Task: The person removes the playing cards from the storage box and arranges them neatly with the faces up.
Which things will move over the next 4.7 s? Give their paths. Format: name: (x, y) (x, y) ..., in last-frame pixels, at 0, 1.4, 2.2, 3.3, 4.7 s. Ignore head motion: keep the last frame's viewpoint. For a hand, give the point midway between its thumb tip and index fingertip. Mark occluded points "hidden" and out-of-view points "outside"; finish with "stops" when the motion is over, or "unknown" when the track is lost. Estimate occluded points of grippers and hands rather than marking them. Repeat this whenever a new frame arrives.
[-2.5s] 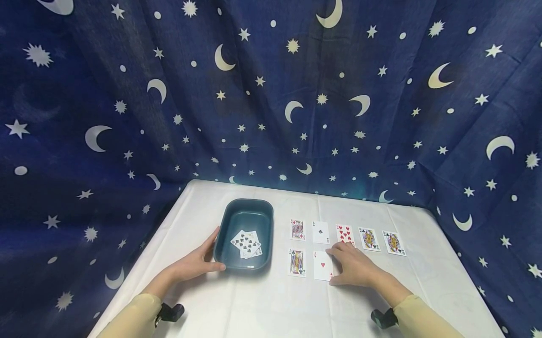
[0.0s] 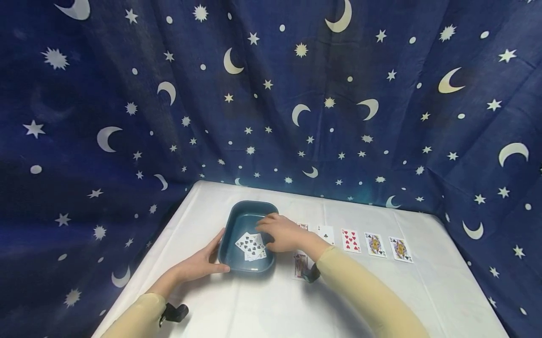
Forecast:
ten of spades playing card: (250, 246) (248, 248) (247, 248) (249, 237) (356, 261)
right hand: (262, 239) (252, 249) (253, 249) (255, 239) (362, 262)

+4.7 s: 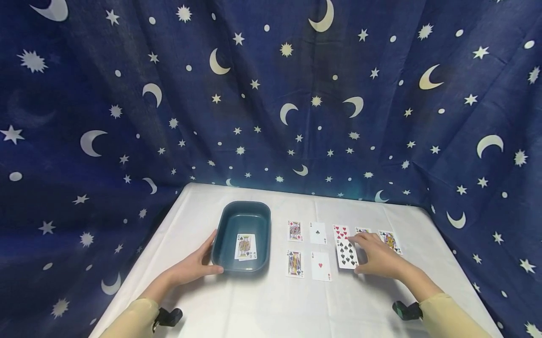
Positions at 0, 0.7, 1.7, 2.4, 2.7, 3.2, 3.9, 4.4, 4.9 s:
ten of spades playing card: (346, 255) (349, 268) stops
right hand: (353, 256) (355, 271) (355, 273) (354, 273) (354, 273) (349, 259) (296, 231) (262, 235) (250, 243)

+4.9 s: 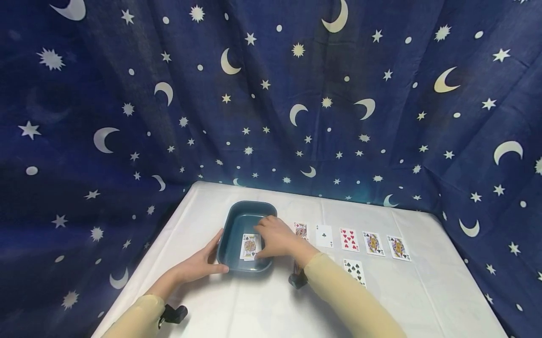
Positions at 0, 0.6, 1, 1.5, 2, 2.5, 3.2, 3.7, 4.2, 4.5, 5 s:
jack of spades playing card: (250, 246) (249, 247) (249, 247) (249, 247) (249, 248) (249, 249) (248, 252) (247, 247) (275, 230) (307, 232) (359, 253)
right hand: (256, 244) (256, 251) (255, 251) (255, 251) (255, 250) (255, 251) (255, 256) (253, 251) (280, 232) (313, 233) (366, 254)

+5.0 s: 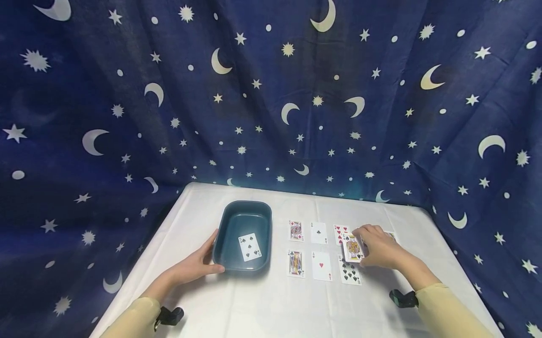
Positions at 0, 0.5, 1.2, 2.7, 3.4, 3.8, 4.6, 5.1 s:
jack of spades playing card: (352, 248) (372, 265) (377, 272) stops
right hand: (359, 250) (379, 268) (383, 278) (359, 247) (282, 228) (255, 240) (255, 247) (255, 246)

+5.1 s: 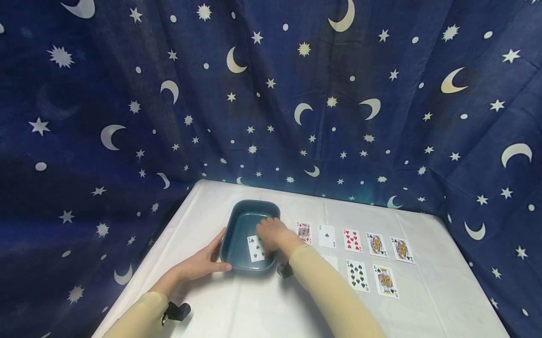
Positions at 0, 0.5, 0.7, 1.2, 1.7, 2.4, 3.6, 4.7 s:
five of spades playing card: (257, 248) (256, 248) (256, 248) (254, 247) (255, 237) (316, 230) (411, 277) (417, 293)
right hand: (263, 246) (261, 247) (261, 248) (261, 249) (261, 238) (322, 231) (421, 281) (421, 292)

